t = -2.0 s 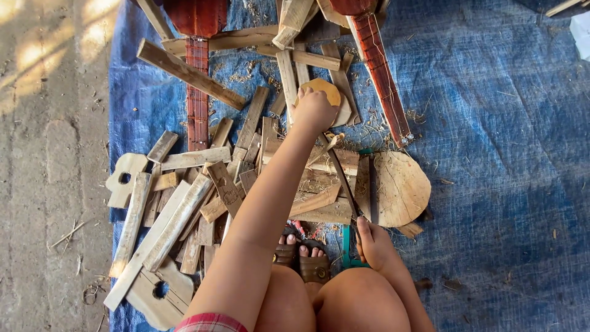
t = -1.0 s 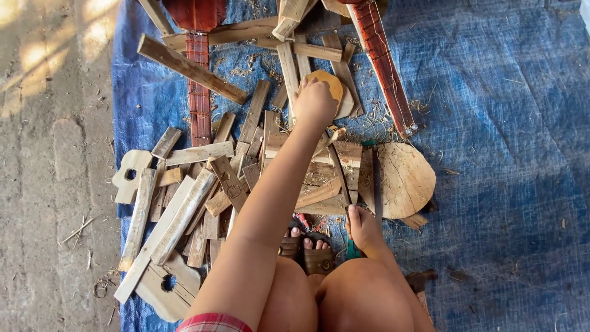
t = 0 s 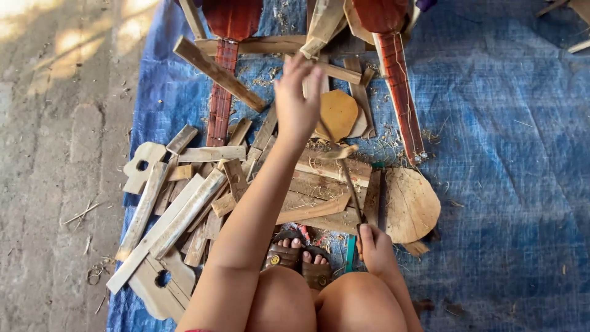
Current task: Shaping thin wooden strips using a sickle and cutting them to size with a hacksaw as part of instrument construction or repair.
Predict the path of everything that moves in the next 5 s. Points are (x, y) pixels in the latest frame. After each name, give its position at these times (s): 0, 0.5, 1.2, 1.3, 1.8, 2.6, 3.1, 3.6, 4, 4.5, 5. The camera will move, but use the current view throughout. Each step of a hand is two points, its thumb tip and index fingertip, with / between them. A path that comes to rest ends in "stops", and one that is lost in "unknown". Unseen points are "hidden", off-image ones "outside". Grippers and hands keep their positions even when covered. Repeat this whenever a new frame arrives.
long-handled sickle: (357, 207) (356, 197) (355, 202) (349, 202) (353, 194) (346, 198) (352, 198) (339, 204) stops
green bamboo strip: (332, 155) (342, 143) (347, 144) (338, 147) (335, 150) (347, 143) (354, 138) (323, 151) (351, 157) (317, 190) (317, 194)
thin pale bamboo strip: (336, 155) (346, 143) (351, 143) (340, 146) (337, 151) (350, 142) (359, 137) (326, 151) (349, 162) (338, 182) (338, 182)
left hand: (321, 71)/(318, 69) (320, 86)/(316, 81) (332, 94)/(338, 90) (329, 90)/(335, 85) (374, 110)/(364, 67) (378, 99)/(386, 89) (307, 84)/(351, 50) (303, 97)/(329, 72) (306, 98)/(334, 77) (345, 188)/(332, 185) (329, 227)/(311, 233)
right hand: (364, 226)/(357, 243) (361, 212)/(356, 239) (359, 217)/(353, 239) (353, 216)/(349, 241) (356, 208)/(353, 242) (350, 210)/(345, 236) (356, 211)/(350, 237) (345, 219)/(343, 243) (345, 217)/(343, 244) (346, 213)/(346, 239) (344, 216)/(344, 239)

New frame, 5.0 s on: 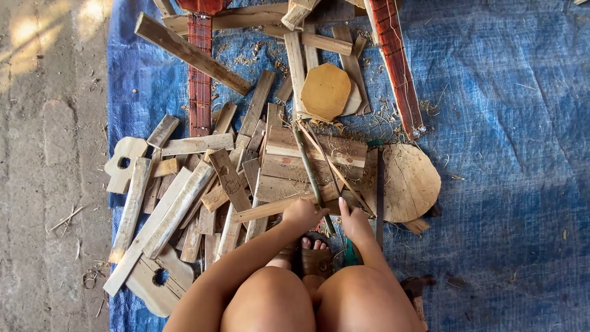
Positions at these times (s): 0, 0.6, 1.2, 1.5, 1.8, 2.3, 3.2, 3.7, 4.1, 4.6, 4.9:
long-handled sickle: (337, 189) (339, 190) (340, 188) (345, 189) (347, 197) (346, 200) (368, 205) (328, 212) (330, 218) (407, 169) (348, 211)
green bamboo strip: (313, 177) (308, 176) (215, 118) outside hidden hidden hidden hidden hidden hidden hidden
thin pale bamboo strip: (336, 171) (336, 171) (336, 171) (336, 171) (336, 171) (336, 171) (313, 170) (311, 175) (306, 176) (286, 189) (290, 185)
left hand: (327, 211)/(308, 218) (311, 217)/(303, 228) (203, 198)/(218, 205) (211, 19)/(212, 48) outside (261, 121)/(244, 96) (302, 180)/(302, 173) (290, 202)/(289, 202) (289, 206)/(289, 203) (276, 217)/(277, 211) (283, 208)/(282, 207)
right hand: (343, 200)/(343, 222) (342, 203)/(341, 223) (345, 204)/(342, 228) (350, 203)/(346, 226) (351, 210)/(343, 222) (351, 212)/(347, 233) (368, 222)/(357, 231) (336, 224)/(335, 240) (335, 227)/(346, 223) (408, 175)/(414, 188) (355, 219)/(362, 221)

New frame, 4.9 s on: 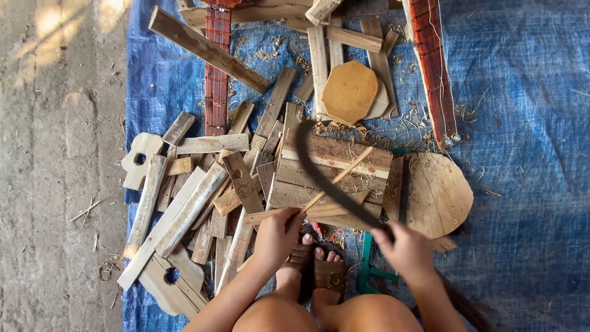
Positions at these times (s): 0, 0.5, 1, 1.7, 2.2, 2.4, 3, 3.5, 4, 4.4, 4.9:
long-handled sickle: (371, 220) (349, 232) (347, 231) (335, 230) (339, 226) (338, 220) (335, 226) (337, 215) (336, 205) (335, 210) (337, 219)
thin pale bamboo strip: (313, 202) (320, 190) (313, 192) (312, 193) (313, 192) (308, 188) (311, 192) (309, 187) (309, 178) (312, 180) (317, 186)
left hand: (301, 217)/(299, 215) (303, 223)/(304, 219) (310, 217)/(301, 225) (307, 212)/(295, 219) (306, 214)/(297, 222) (308, 207)/(294, 220) (308, 213)/(296, 223) (305, 204)/(293, 221) (306, 189)/(297, 207) (300, 200)/(298, 198) (302, 209)/(304, 210)
right hand: (378, 230)/(385, 232) (351, 241)/(365, 233) (352, 239)/(369, 234) (340, 237)/(353, 238) (340, 234)/(357, 233) (340, 229)/(358, 228) (339, 234)/(352, 229) (335, 224)/(356, 225) (334, 212)/(355, 219) (334, 219)/(353, 222) (336, 225)/(354, 224)

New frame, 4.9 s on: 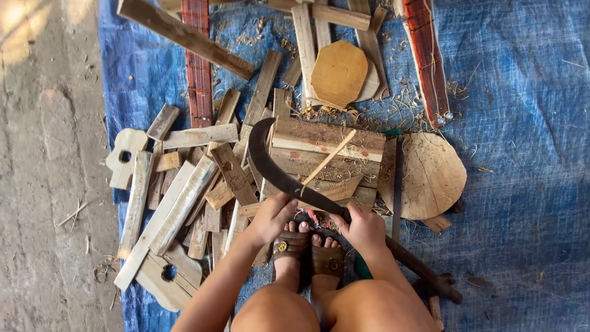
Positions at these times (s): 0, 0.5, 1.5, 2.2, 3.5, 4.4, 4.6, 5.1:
long-handled sickle: (334, 208) (334, 202) (351, 168) (332, 205) (432, 208) (436, 237) stops
thin pale bamboo strip: (310, 178) (312, 170) (304, 173) (307, 175) (318, 187) (360, 182) (390, 176) (465, 218)
left hand: (297, 201)/(300, 202) (302, 188)/(297, 196) (298, 183)/(293, 201) (289, 196)/(289, 201) (301, 204)/(299, 200) (352, 188)/(345, 188) (357, 198)/(353, 194) (310, 205)/(306, 183)
right hand: (333, 215)/(351, 212) (333, 212)/(352, 208) (351, 174)/(368, 182) (333, 211)/(347, 212) (431, 216)/(431, 230) (350, 236)/(350, 222) (382, 227)/(372, 231) (444, 246)/(449, 250)

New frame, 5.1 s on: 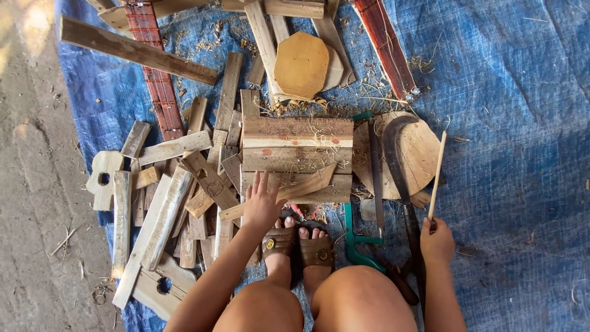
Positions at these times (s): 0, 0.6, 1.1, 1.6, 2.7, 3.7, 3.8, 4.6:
wooden slat with angled end: (284, 194) (283, 201) (308, 174) (313, 168) (310, 155) (325, 173) stops
green hacksaw: (372, 189) (372, 189) (369, 199) (369, 199) (424, 189) (382, 161) (381, 160) (389, 195)
left hand: (285, 202)/(278, 181) (315, 219)/(305, 187) (335, 197)/(332, 165) (321, 177)/(316, 153) (310, 157)/(307, 144) (341, 199)/(332, 163) (341, 197)/(332, 162) (340, 193)/(336, 163)
right hand: (426, 219)/(432, 222) (372, 235)/(385, 233) (346, 243)/(362, 237) (347, 257)/(361, 251) (427, 267)/(424, 268) (387, 225)/(382, 234) (387, 225)/(381, 233) (397, 270)/(391, 272)

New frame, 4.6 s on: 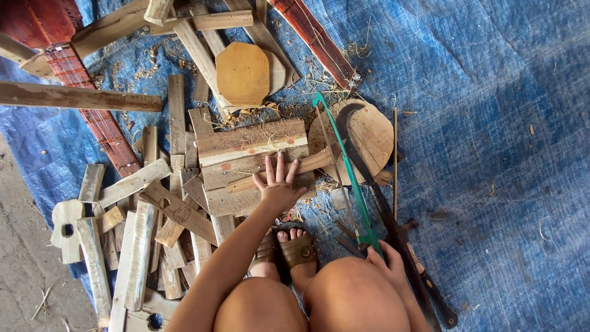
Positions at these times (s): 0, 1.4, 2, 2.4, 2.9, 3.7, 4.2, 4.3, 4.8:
wooden slat with angled end: (284, 172) (278, 169) (277, 171) (272, 171) (275, 174) (269, 172) (271, 174) (271, 175) (278, 174)
green hacksaw: (349, 180) (340, 165) (338, 172) (348, 166) (334, 173) (343, 161) (334, 170) (336, 170) (340, 172)
left hand: (305, 188)/(296, 160) (308, 181)/(287, 154) (304, 171)/(297, 150) (303, 175)/(299, 151) (305, 176)/(302, 155) (302, 179)/(300, 153) (305, 182)/(301, 156) (305, 182)/(302, 157) (310, 184)/(306, 158)
right hand: (371, 250)/(367, 253) (360, 235)/(358, 237) (362, 239)/(360, 240) (378, 217)/(374, 239) (356, 244)/(351, 242) (379, 201)/(370, 230) (359, 238)/(356, 248) (362, 234)/(360, 247) (369, 241)/(361, 244)

